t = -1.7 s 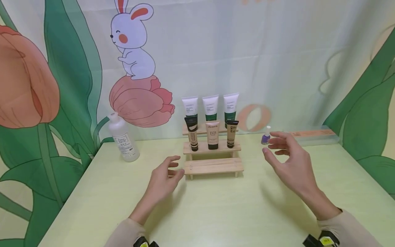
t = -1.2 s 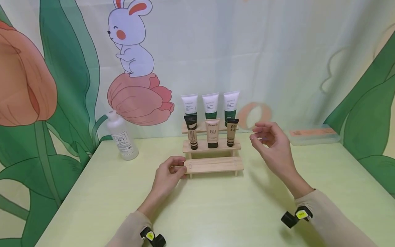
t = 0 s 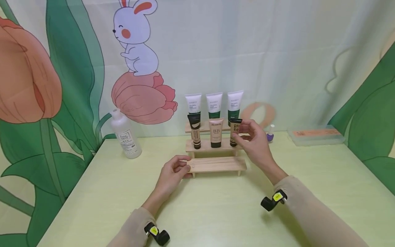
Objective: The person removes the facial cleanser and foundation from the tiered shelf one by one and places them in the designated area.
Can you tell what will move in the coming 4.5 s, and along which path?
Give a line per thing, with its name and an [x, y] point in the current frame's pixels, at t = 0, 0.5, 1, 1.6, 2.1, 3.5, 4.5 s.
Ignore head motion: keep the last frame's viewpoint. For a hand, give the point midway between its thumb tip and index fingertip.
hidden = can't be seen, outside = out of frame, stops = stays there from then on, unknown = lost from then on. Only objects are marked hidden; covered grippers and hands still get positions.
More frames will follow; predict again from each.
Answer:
gold foundation tube with black ends: [235, 132] [239, 130] [259, 125] [298, 122] [327, 128] [332, 161] [328, 163]
right hand: [232, 129] [237, 128] [255, 122] [291, 118] [318, 125] [320, 153] [318, 157]

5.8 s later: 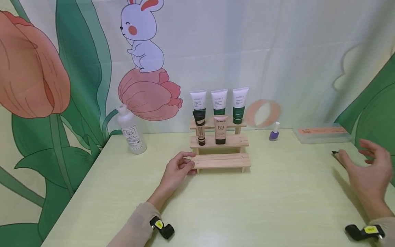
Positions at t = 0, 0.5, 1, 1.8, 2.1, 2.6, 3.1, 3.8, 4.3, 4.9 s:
pink BB cream tube: [220, 130] [220, 130] [220, 130] [220, 130] [220, 130] [221, 130] [228, 127] [274, 123] [310, 126] [330, 143]
right hand: [339, 143] [314, 128] [276, 123] [230, 124] [223, 125] [220, 126] [227, 125] [269, 121] [303, 124] [321, 139]

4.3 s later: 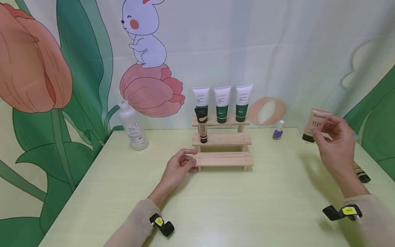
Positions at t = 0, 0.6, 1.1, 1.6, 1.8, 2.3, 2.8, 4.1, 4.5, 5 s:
pink BB cream tube: [315, 126] [336, 143] [326, 160] [319, 164] [317, 165] [314, 169] [317, 171] hidden [318, 173] [318, 173]
right hand: [308, 123] [327, 139] [315, 153] [310, 156] [309, 157] [306, 160] [309, 159] [299, 140] [259, 126] [221, 120]

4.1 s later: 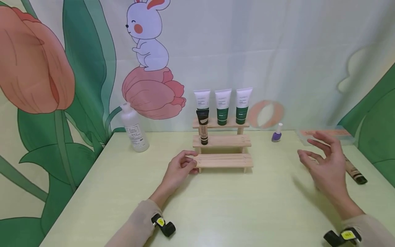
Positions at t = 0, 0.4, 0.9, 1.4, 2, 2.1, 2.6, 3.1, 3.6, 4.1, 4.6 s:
black and beige foundation tube: [203, 128] [203, 128] [203, 128] [203, 128] [203, 128] [203, 128] [203, 126] [226, 122] [256, 116] [281, 116] [289, 126]
right hand: [298, 142] [259, 128] [221, 122] [207, 123] [203, 125] [203, 125] [203, 124] [223, 121] [252, 114] [275, 113] [282, 123]

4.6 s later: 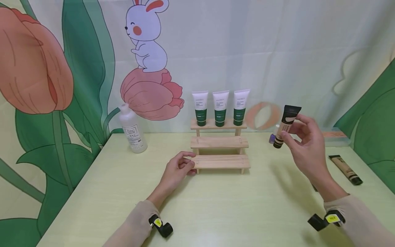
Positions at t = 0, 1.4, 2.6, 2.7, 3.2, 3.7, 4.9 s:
black and beige foundation tube: [285, 127] [277, 163] [274, 170] stops
right hand: [279, 124] [271, 154] [267, 160] [267, 159] [276, 155] [276, 144] [239, 107]

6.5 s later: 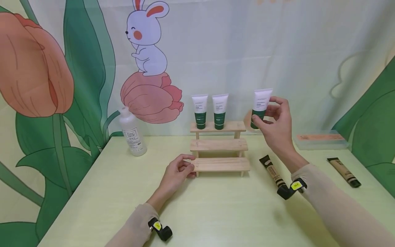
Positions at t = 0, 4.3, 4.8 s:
white and green facial cleanser tube: [260, 108] hidden [374, 217]

